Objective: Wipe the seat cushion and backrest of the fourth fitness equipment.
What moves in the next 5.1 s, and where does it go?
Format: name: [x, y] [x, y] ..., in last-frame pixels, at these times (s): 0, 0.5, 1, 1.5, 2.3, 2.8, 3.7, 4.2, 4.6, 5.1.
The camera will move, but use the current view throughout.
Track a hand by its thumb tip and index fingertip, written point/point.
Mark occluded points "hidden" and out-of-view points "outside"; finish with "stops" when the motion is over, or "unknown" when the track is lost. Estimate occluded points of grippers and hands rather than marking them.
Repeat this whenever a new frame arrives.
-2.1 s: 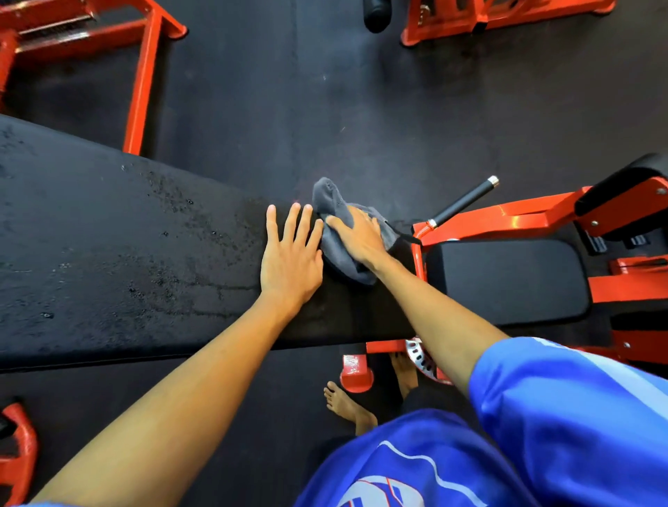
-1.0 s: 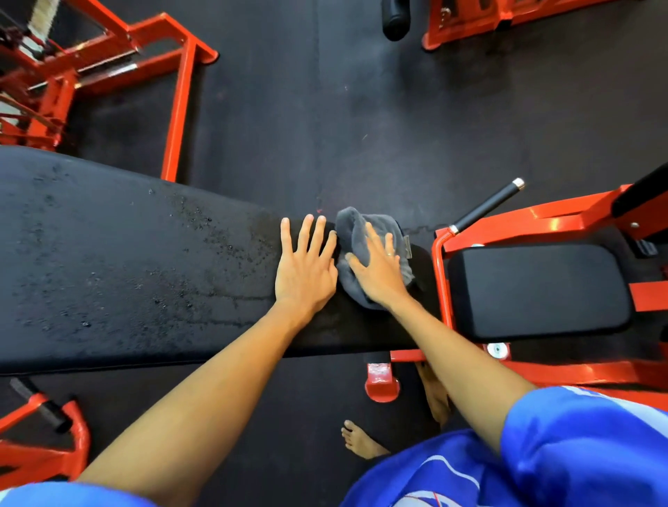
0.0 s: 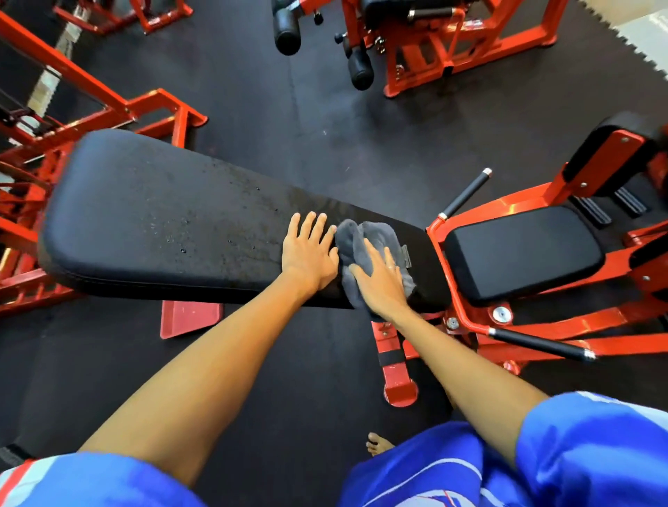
gray cleaning cloth: [374, 264] [351, 279] [348, 287] [364, 262] [356, 252] [338, 204] [356, 208] [356, 225] [336, 257] [320, 276]
left hand: [335, 244]/[330, 219] [311, 248]/[310, 219] [315, 247]/[311, 218] [311, 243]/[309, 216] [308, 215]/[301, 188] [308, 207]/[297, 178] [309, 208]/[295, 178] [305, 209]/[296, 181] [285, 218]/[282, 191] [264, 235]/[263, 205]
right hand: [354, 265]/[364, 236] [332, 283]/[352, 254] [322, 296]/[346, 269] [336, 254]/[352, 239] [333, 250]/[350, 221] [315, 186]/[322, 200] [336, 190]/[343, 204] [337, 218]/[344, 209] [314, 257]/[315, 218] [302, 248]/[302, 239]

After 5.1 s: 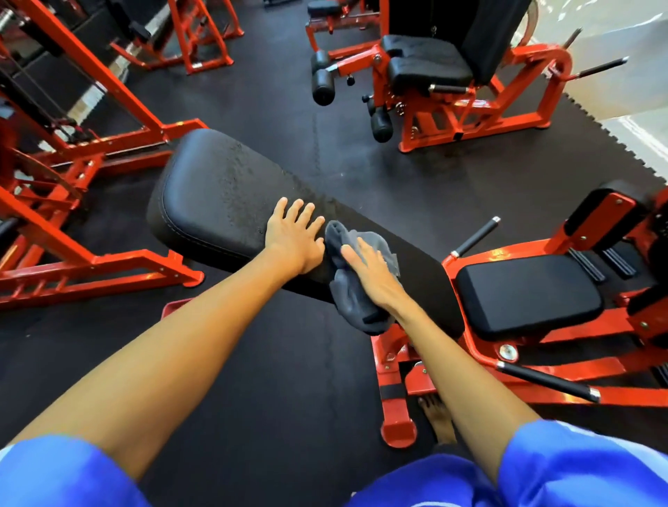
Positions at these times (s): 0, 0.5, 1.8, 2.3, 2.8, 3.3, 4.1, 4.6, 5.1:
gray cleaning cloth: [362, 277] [354, 287] [362, 296] [348, 284] [330, 262] [327, 217] [352, 219] [345, 230] [344, 260]
left hand: [320, 234]/[319, 209] [311, 234]/[312, 209] [292, 230]/[293, 204] [288, 223]/[285, 193] [286, 206]/[278, 178] [284, 186]/[274, 157] [286, 184]/[274, 155] [282, 189]/[275, 161] [269, 202]/[267, 175]
right hand: [352, 248]/[348, 244] [325, 308]/[347, 254] [347, 276]/[347, 257] [332, 272]/[325, 258] [307, 234]/[308, 227] [296, 190]/[295, 188] [324, 190]/[325, 201] [323, 202]/[325, 206] [324, 230]/[327, 237]

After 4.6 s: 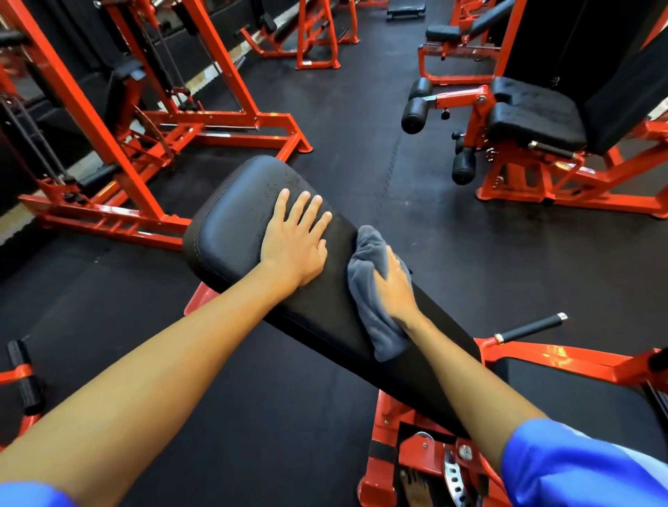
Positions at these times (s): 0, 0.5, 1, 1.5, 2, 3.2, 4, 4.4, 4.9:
gray cleaning cloth: [377, 293] [362, 333] [314, 340] [286, 343] [299, 316] [339, 262] [305, 203] [327, 220] [298, 201]
left hand: [324, 235]/[327, 204] [305, 247]/[314, 217] [287, 249]/[297, 217] [268, 242]/[279, 216] [267, 230]/[269, 194] [276, 217]/[271, 181] [276, 215]/[256, 174] [267, 221]/[232, 179] [244, 225]/[213, 190]
right hand: [364, 257]/[365, 260] [352, 294]/[352, 302] [299, 320]/[307, 307] [266, 328]/[274, 308] [275, 271]/[284, 262] [309, 218]/[313, 220] [273, 163]/[274, 167] [286, 173]/[286, 173] [257, 179]/[250, 169]

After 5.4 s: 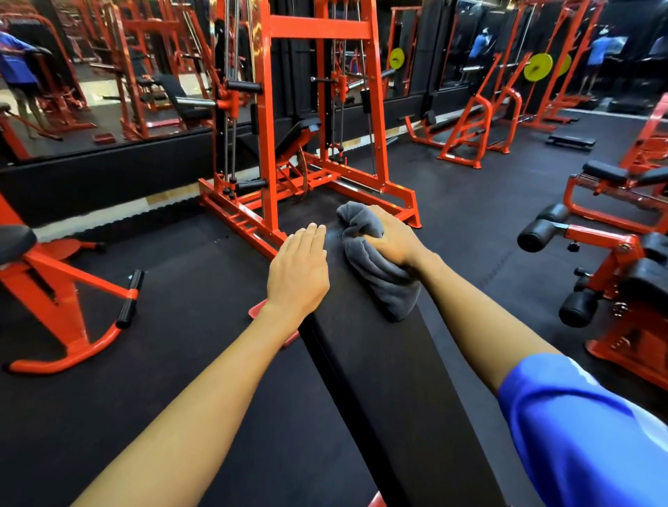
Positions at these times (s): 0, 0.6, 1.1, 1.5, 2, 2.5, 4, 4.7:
gray cleaning cloth: [377, 261] [374, 254] [374, 288] [359, 290] [350, 270] [346, 267] [306, 286] [308, 300]
left hand: [318, 254]/[313, 231] [314, 247]/[310, 230] [311, 238]/[315, 225] [307, 241]/[310, 227] [300, 245]/[307, 232] [293, 251]/[294, 235] [249, 256]/[271, 246] [237, 284]/[263, 281]
right hand: [349, 234]/[350, 229] [345, 224]/[342, 218] [349, 276]/[351, 238] [331, 277]/[332, 246] [319, 246]/[319, 232] [313, 240]/[313, 233] [273, 265]/[283, 256] [268, 302]/[276, 271]

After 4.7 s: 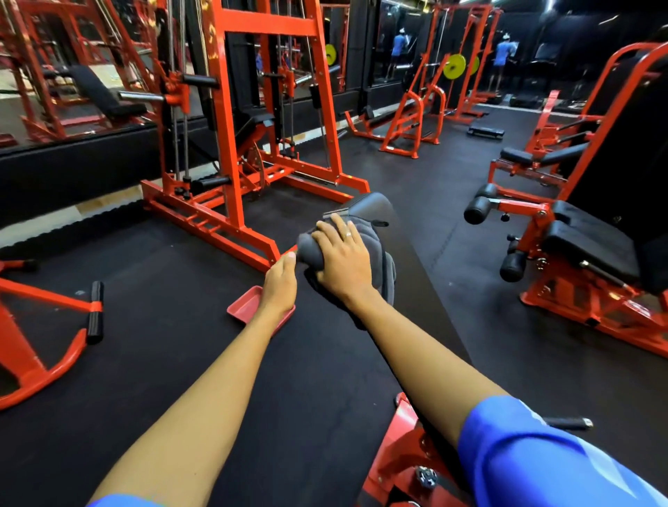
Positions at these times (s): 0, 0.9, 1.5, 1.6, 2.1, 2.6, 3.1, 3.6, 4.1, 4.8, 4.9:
gray cleaning cloth: [350, 261] [246, 304] [202, 295] [206, 280] [232, 230] [256, 196] [298, 188] [360, 177] [403, 170] [464, 176] [468, 178]
left hand: [292, 254]/[304, 252] [202, 258]/[234, 272] [191, 236]/[201, 246] [198, 236]/[201, 238] [214, 201]/[211, 205] [252, 173]/[248, 178] [300, 181]/[306, 170] [353, 165]/[353, 165] [403, 158]/[403, 157] [463, 174]/[463, 171] [469, 176]/[468, 175]
right hand: [316, 268]/[319, 241] [223, 265]/[255, 245] [189, 254]/[212, 268] [195, 249]/[210, 251] [231, 200]/[244, 208] [263, 174]/[267, 177] [308, 163]/[312, 167] [377, 160]/[380, 163] [420, 167]/[420, 166] [468, 168]/[467, 178] [474, 174]/[475, 183]

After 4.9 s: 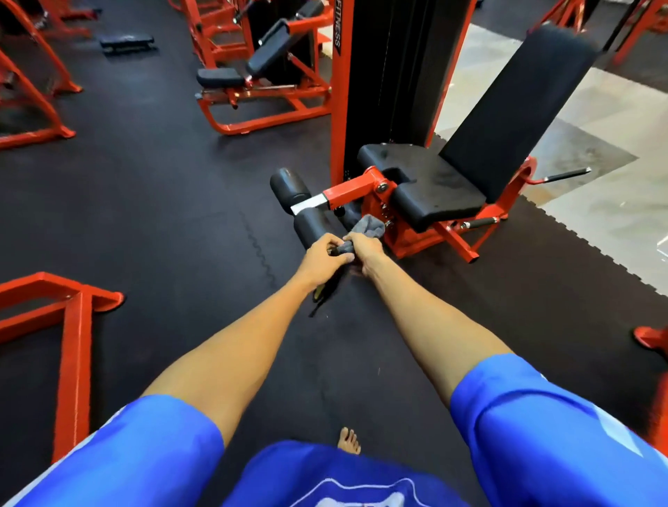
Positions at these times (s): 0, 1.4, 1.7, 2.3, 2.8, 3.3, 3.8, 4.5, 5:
gray cleaning cloth: [342, 254] [328, 221] [322, 217] [326, 218] [324, 219] [332, 228] stops
left hand: [350, 255]/[343, 252] [307, 221]/[302, 215] [309, 226]/[301, 218] [309, 225]/[300, 218] [309, 226]/[301, 219] [304, 229]/[295, 224] stops
right hand: [344, 238]/[350, 247] [319, 226]/[326, 220] [313, 211]/[317, 205] [312, 216]/[308, 207] [314, 216]/[313, 206] [324, 227]/[322, 219] [318, 227]/[315, 218] [322, 240]/[317, 228] [317, 237]/[314, 225]

